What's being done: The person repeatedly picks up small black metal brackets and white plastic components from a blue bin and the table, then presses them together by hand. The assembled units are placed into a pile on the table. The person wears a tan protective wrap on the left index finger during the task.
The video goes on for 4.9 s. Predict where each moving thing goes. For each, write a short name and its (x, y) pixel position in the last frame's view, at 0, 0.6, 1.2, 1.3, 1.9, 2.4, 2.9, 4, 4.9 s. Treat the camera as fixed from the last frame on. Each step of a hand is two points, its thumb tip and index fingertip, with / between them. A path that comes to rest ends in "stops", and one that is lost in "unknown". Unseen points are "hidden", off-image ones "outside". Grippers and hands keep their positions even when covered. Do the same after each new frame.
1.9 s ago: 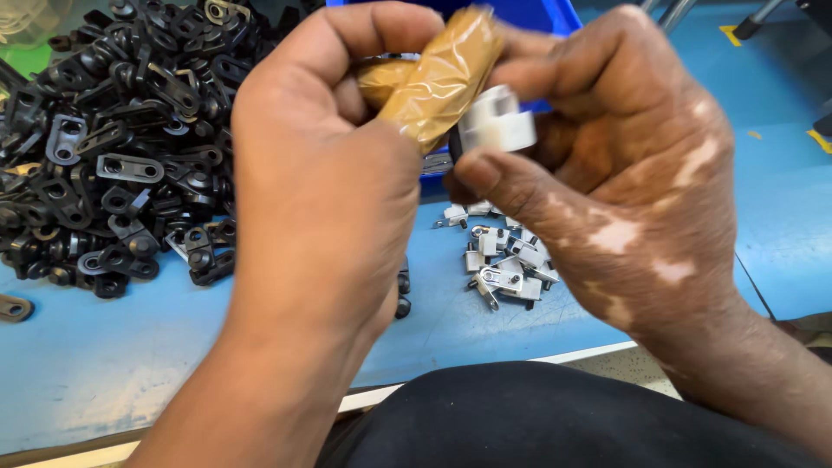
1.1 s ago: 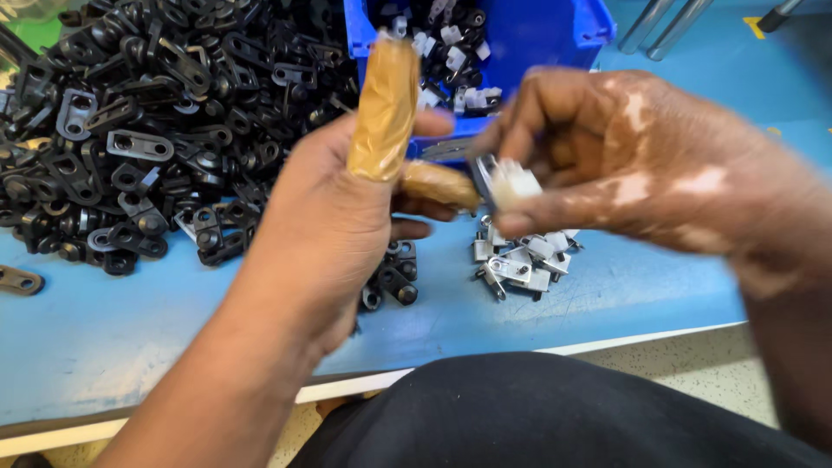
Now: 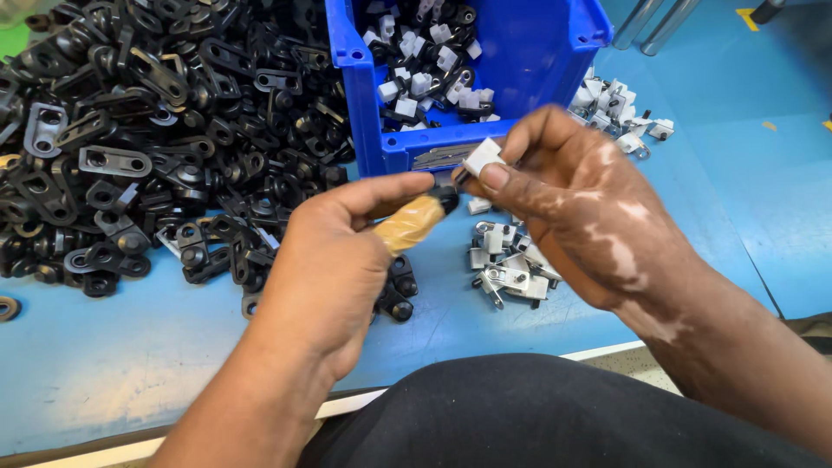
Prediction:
black oval bracket: (445, 198) (417, 198) (443, 177) (410, 145) (462, 127) (485, 109) (476, 110) (641, 30) hidden
white plastic block with metal plate: (482, 159) (462, 144) (480, 127) (474, 128) (495, 53) (545, 65) (577, 58) (615, 112) hidden
left hand: (429, 216)/(432, 188) (395, 135)/(430, 149) (395, 143)/(427, 142) (394, 127)/(436, 145) (468, 97)/(444, 9) (470, 63)/(462, 26) (448, 78)/(450, 30) (557, 62)/(558, 21) (421, 304)/(419, 279)
right hand: (495, 176)/(502, 156) (459, 161)/(474, 102) (480, 163)/(487, 95) (486, 164)/(493, 99) (505, 118)/(501, 44) (491, 90)/(536, 41) (553, 113)/(558, 78) (575, 189)/(663, 102) (493, 253)/(489, 224)

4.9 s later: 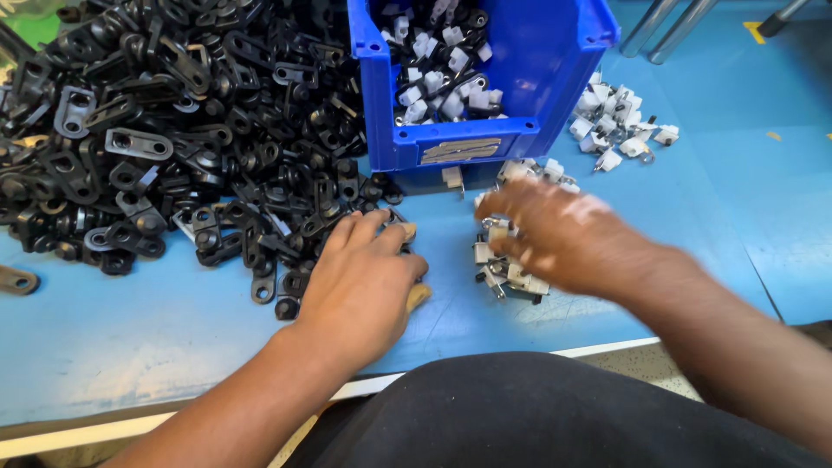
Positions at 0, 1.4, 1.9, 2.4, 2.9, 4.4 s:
black oval bracket: hidden (455, 153) (494, 147) (485, 164) (509, 101) (536, 84)
white plastic block with metal plate: hidden (496, 142) (501, 80) (524, 99) (569, 32) (558, 113)
left hand: (423, 292)/(421, 268) (426, 136)/(465, 162) (498, 114)/(481, 63) (478, 96)/(484, 58) (475, 82)/(471, 61) (494, 88)/(487, 46)
right hand: (493, 246)/(491, 219) (507, 158)/(509, 110) (499, 90)/(491, 58) (513, 132)/(555, 64) (547, 89)/(579, 55) (507, 153)/(579, 70)

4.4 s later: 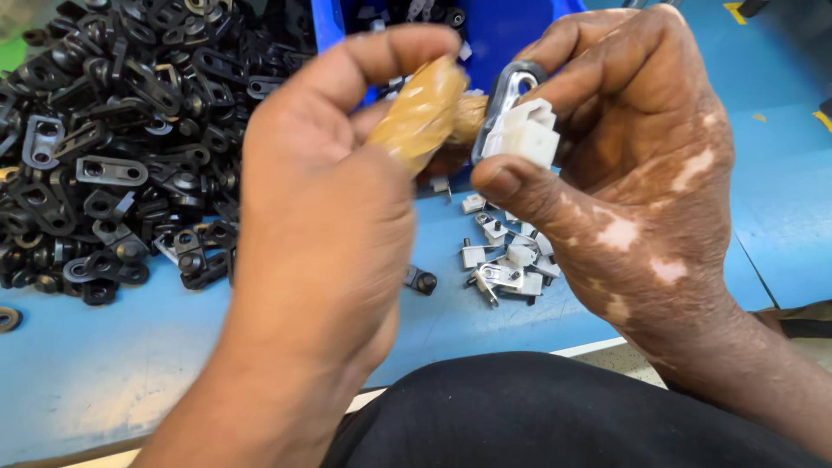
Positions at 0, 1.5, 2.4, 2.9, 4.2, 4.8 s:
black oval bracket: hidden hidden (457, 227) (455, 153) (437, 115) (439, 55)
white plastic block with metal plate: hidden hidden (482, 201) (498, 165) (508, 70) (518, 40)
left hand: (460, 106)/(451, 61) (429, 146)/(456, 162) (434, 205)/(453, 203) (422, 159)/(466, 169) (393, 120)/(409, 95) (382, 98)/(373, 55)
right hand: (475, 180)/(546, 85) (472, 167)/(517, 66) (478, 224)/(469, 181) (512, 185)/(508, 136) (489, 117)/(533, 63) (473, 74)/(491, 58)

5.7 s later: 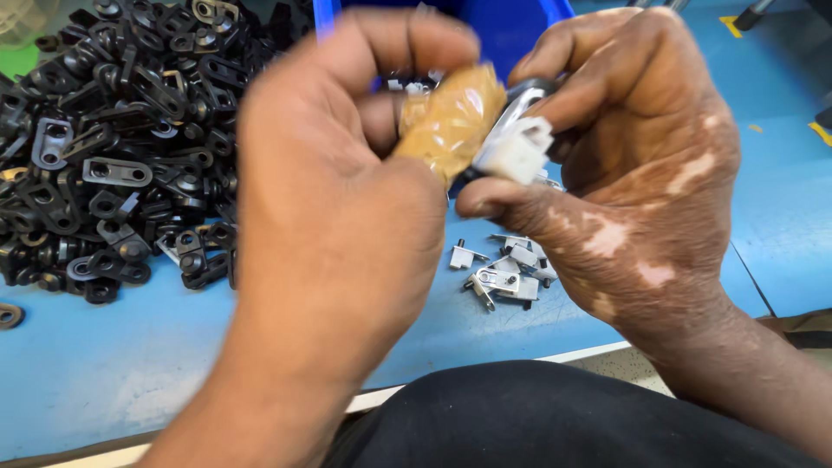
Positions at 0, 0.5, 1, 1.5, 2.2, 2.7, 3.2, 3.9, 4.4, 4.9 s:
black oval bracket: (510, 110) (449, 111) hidden hidden hidden hidden hidden hidden hidden hidden
white plastic block with metal plate: (515, 149) (483, 106) hidden hidden hidden hidden hidden hidden hidden hidden
black oval bracket: hidden hidden (425, 219) (466, 203) (497, 168) (451, 154) (477, 112) (462, 76) (555, 26) (563, 45)
white plastic block with metal plate: (462, 257) (462, 257) (465, 242) (492, 157) (488, 102) (477, 83) (508, 58) (517, 29) (631, 4) (614, 80)
left hand: (481, 99)/(483, 27) (380, 253)/(376, 227) (416, 239)/(411, 204) (442, 197)/(465, 176) (447, 144)/(447, 128) (424, 134)/(428, 107) (461, 63)/(461, 21) (429, 74)/(425, 24) (496, 69)/(492, 19) (511, 95)/(514, 20)
right hand: (478, 212)/(565, 123) (509, 188)/(521, 131) (461, 250)/(457, 232) (477, 188)/(474, 141) (491, 127)/(480, 84) (466, 134)/(512, 59) (500, 91)/(550, 45) (509, 79)/(509, 61) (579, 32)/(585, 11) (555, 108)/(591, 35)

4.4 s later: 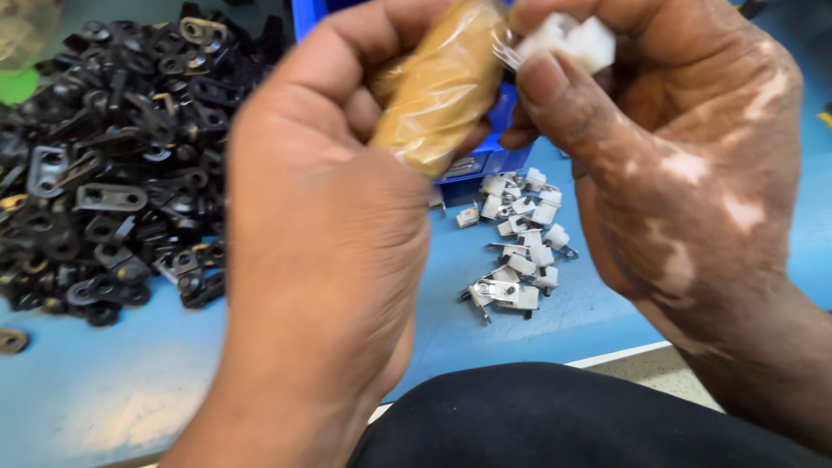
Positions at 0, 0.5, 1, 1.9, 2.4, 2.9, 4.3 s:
black oval bracket: (507, 58) (520, 74) (474, 118) hidden hidden hidden hidden
white plastic block with metal plate: (569, 45) (549, 121) (485, 160) hidden hidden hidden hidden
black oval bracket: hidden hidden hidden (410, 232) (347, 245) (360, 255) (411, 171)
white plastic block with metal plate: (498, 291) (498, 291) (498, 291) (498, 291) (409, 316) (423, 274) (440, 133)
left hand: (452, 102)/(445, 51) (473, 124)/(473, 47) (417, 184)/(413, 107) (400, 257)/(408, 216) (318, 228)/(346, 217) (327, 248)/(343, 231) (401, 165)/(393, 103)
right hand: (528, 67)/(537, 42) (510, 144)/(548, 65) (429, 207)/(495, 115) (485, 241)/(481, 231) (414, 312)/(408, 293) (417, 297)/(400, 262) (444, 167)/(461, 105)

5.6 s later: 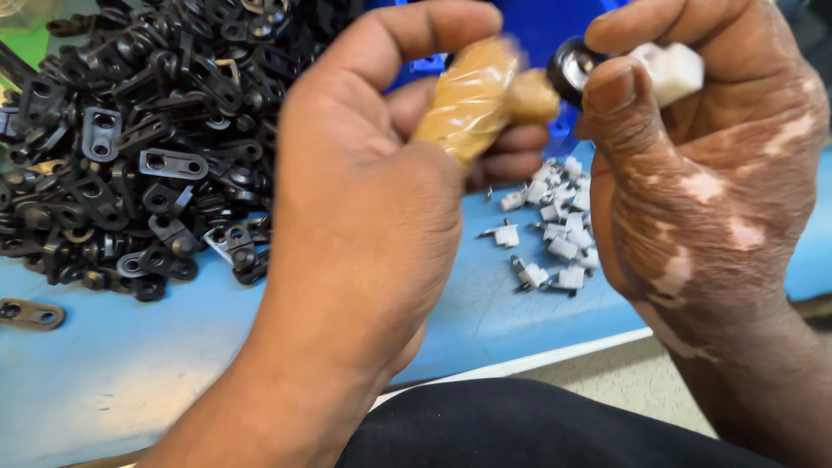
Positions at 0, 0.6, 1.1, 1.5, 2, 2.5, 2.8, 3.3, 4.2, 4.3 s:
black oval bracket: (572, 72) (698, 66) (795, 61) (712, 81) (650, 124) hidden hidden hidden hidden hidden
white plastic block with metal plate: (666, 72) (804, 69) outside (753, 107) (699, 144) hidden hidden hidden hidden hidden
black oval bracket: hidden hidden hidden hidden hidden (450, 238) (477, 218) (513, 211) (618, 164) (617, 150)
white plastic block with metal plate: (506, 235) (506, 235) (506, 235) (506, 235) (506, 235) (506, 235) (497, 227) (566, 152) (570, 101) (573, 79)
left hand: (506, 88)/(488, 49) (686, 68)/(664, 9) (788, 40)/outside (669, 94)/(639, 54) (619, 168)/(602, 108) (468, 252)/(448, 224) (452, 231)/(462, 205) (482, 186)/(497, 161) (584, 161)/(594, 98) (617, 130)/(626, 54)
right hand: (609, 76)/(615, 71) (744, 70)/(730, 73) (802, 145)/outside (703, 167)/(767, 90) (665, 199)/(703, 122) (551, 214)/(558, 162) (522, 242)/(509, 220) (602, 180)/(587, 140) (621, 120)/(606, 85) (628, 96)/(611, 74)

